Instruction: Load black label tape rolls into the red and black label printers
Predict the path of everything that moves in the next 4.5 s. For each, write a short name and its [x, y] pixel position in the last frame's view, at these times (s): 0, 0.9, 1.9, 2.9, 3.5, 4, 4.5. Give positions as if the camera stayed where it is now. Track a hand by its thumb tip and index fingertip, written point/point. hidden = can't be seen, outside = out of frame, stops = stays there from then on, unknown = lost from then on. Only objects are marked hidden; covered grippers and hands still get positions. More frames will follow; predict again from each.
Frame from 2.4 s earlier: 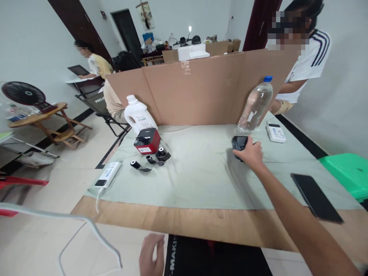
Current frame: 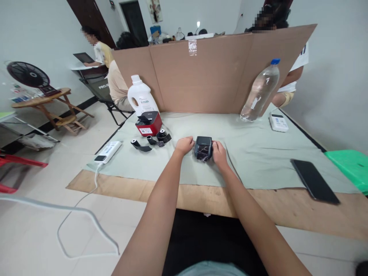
right hand: [215, 142]/[211, 141] [215, 142]/[211, 141] [214, 141]/[211, 141] [215, 141]/[211, 143] [215, 144]/[211, 143] [216, 144]/[212, 139] [189, 173]/[188, 174]

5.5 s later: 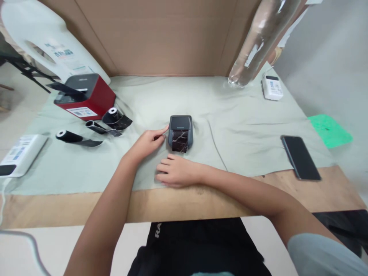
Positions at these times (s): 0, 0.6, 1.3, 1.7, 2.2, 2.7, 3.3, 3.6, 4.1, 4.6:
right hand: [162, 183]/[161, 178] [169, 147]/[172, 116] [174, 145]/[172, 117] [179, 138]/[172, 116] [186, 129]/[178, 107] [188, 129]/[188, 103] [188, 128]/[188, 103] [188, 128]/[188, 104] [189, 127]/[189, 104] [191, 123]/[192, 102]

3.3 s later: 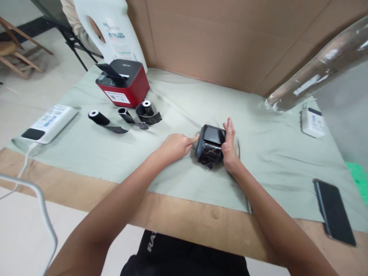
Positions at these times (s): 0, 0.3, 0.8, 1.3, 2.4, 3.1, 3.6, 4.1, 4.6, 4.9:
black label printer: [210, 145] [210, 146] [210, 146] [211, 146] [211, 147] [211, 149] [216, 145] [222, 151] [220, 150] [220, 150]
black marbled label tape roll: [210, 154] [210, 155] [210, 154] [210, 154] [210, 154] [209, 154] [211, 143] [213, 142] [224, 125] [140, 162]
left hand: [190, 144]/[198, 136] [189, 144]/[199, 136] [189, 140]/[198, 135] [190, 140]/[200, 134] [190, 143]/[200, 136] [191, 142]/[202, 132] [200, 127]/[207, 114] [209, 139]/[214, 133] [208, 123]/[209, 117] [132, 148]/[138, 148]
right hand: [224, 147]/[230, 120] [224, 146]/[229, 121] [223, 144]/[230, 120] [226, 141]/[232, 119] [227, 140]/[235, 120] [229, 138]/[234, 119] [231, 135]/[239, 119] [233, 133]/[238, 119] unknown

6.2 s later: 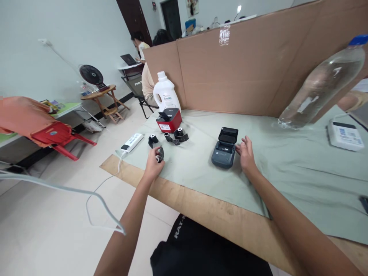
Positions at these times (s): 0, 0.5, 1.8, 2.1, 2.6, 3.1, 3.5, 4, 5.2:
plain black label tape roll: [153, 140] [153, 140] [155, 130] [206, 134] [215, 140] [218, 144] [217, 149] [213, 148] [219, 149]
left hand: [162, 160]/[160, 147] [162, 157]/[155, 153] [153, 127]/[154, 126] [200, 132]/[200, 129] [214, 145]/[213, 137] [219, 154]/[222, 146] [225, 154]/[214, 135] [222, 152]/[208, 138] [223, 156]/[219, 142]

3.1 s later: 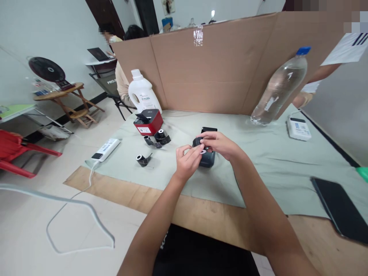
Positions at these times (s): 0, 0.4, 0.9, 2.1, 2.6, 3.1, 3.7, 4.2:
plain black label tape roll: [199, 145] [199, 150] [195, 149] [201, 149] [203, 145] [208, 148] stops
left hand: [200, 154]/[202, 146] [206, 154]/[194, 136] [203, 152]/[188, 139] [204, 156]/[199, 142] [203, 154]/[195, 140] [203, 151]/[202, 146] [200, 148]/[198, 141] [200, 149]/[202, 142]
right hand: [201, 142]/[197, 139] [201, 146]/[199, 136] [204, 145]/[202, 141] [204, 154]/[206, 153] [210, 149]/[206, 146] [212, 144]/[208, 143] [212, 146]/[210, 145] [210, 145]/[207, 145]

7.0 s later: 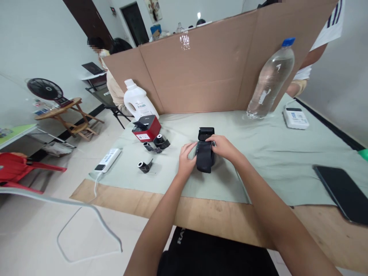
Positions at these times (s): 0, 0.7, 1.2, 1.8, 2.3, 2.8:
plain black label tape roll: [204, 147] [204, 147] [205, 147] [205, 150] [204, 162] [204, 165]
left hand: [198, 153]/[198, 143] [200, 156]/[205, 152] [198, 157]/[205, 153] [198, 162]/[206, 160] [200, 167]/[205, 166] [198, 168]/[206, 167]
right hand: [213, 146]/[204, 143] [213, 145]/[206, 141] [213, 146]/[208, 140] [212, 137]/[211, 128] [208, 146]/[207, 140] [208, 146]/[209, 140]

